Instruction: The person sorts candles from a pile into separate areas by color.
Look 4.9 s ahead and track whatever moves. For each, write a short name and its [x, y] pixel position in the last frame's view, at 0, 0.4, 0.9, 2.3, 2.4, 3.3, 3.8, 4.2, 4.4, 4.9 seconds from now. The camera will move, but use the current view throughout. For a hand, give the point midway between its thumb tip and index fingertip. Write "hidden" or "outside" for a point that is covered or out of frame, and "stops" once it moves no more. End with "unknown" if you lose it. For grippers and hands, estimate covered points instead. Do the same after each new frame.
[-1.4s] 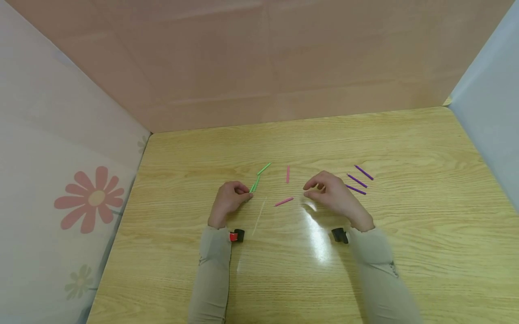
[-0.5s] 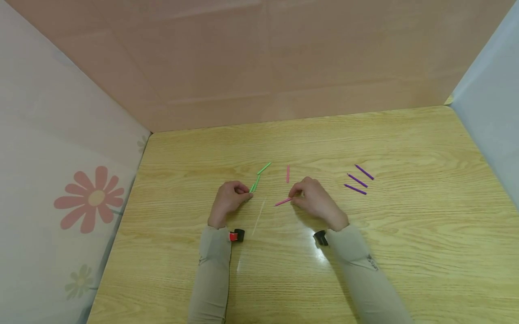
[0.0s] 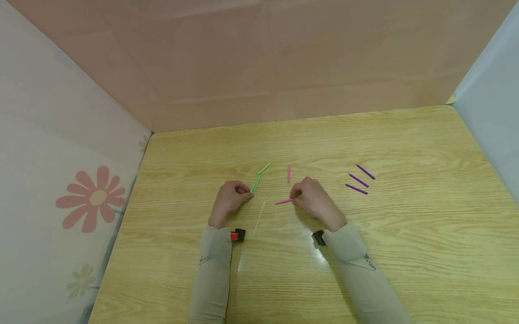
pink candle: [285, 202] [284, 202] [285, 202] [304, 164] [303, 162] stops
right hand: [298, 203] [298, 204] [298, 204] [319, 165] [319, 163] stops

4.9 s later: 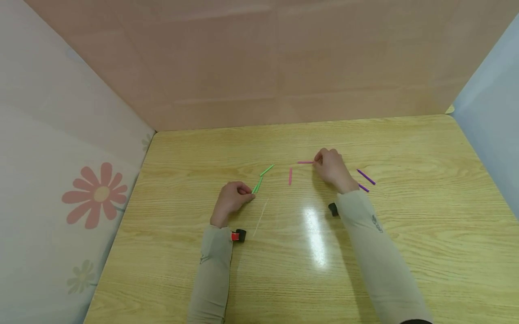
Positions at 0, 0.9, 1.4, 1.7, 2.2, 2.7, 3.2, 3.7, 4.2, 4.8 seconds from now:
pink candle: [290, 177] [291, 177] [291, 175] [288, 175] [288, 177] [287, 179] [290, 182] [296, 181] [306, 176] [307, 171]
right hand: [321, 163] [298, 179] [295, 183] [296, 182] [298, 183] [300, 185] [302, 187] [308, 186] [320, 179] [320, 172]

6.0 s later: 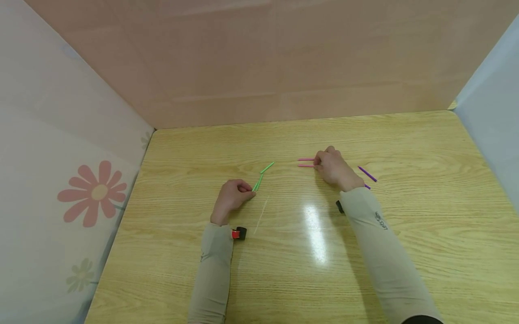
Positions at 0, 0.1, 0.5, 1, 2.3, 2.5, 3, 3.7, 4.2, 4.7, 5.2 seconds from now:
green candle: [255, 185] [255, 185] [255, 186] [256, 185] [254, 191] [253, 191] [253, 194] [254, 198] stops
left hand: [256, 194] [256, 194] [256, 194] [256, 194] [252, 200] [251, 201] [251, 202] [249, 209] stops
right hand: [321, 167] [322, 166] [321, 167] [320, 167] [331, 185] [329, 187] [367, 190] [372, 195] stops

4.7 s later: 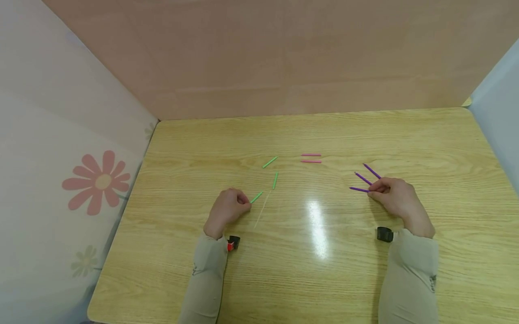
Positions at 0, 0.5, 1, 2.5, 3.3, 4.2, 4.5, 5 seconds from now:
left hand: [251, 207] [252, 206] [252, 205] [251, 166] [267, 168] stops

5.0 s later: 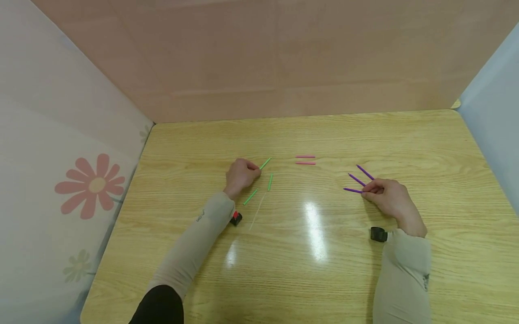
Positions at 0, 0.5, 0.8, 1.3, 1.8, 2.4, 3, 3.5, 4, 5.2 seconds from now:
green candle: [264, 165] [264, 166] [262, 166] [260, 182] [262, 199] [261, 201] stops
left hand: [262, 172] [261, 174] [259, 177] [256, 193] [258, 210] [256, 213] [257, 215] [256, 216] [258, 213] [271, 192]

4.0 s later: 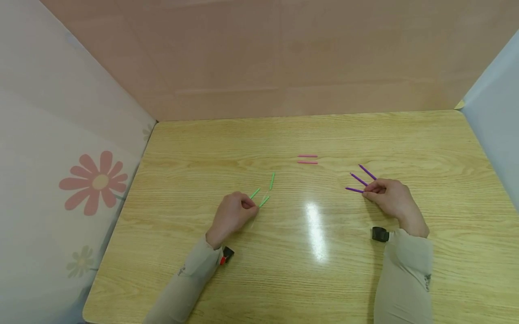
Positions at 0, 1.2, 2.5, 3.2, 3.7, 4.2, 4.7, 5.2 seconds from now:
green candle: [272, 181] [272, 180] [273, 177] [256, 178] [250, 181] [252, 184] stops
left hand: [260, 211] [273, 191] [271, 189] [251, 190] [243, 190] [245, 188] [249, 187] [251, 188]

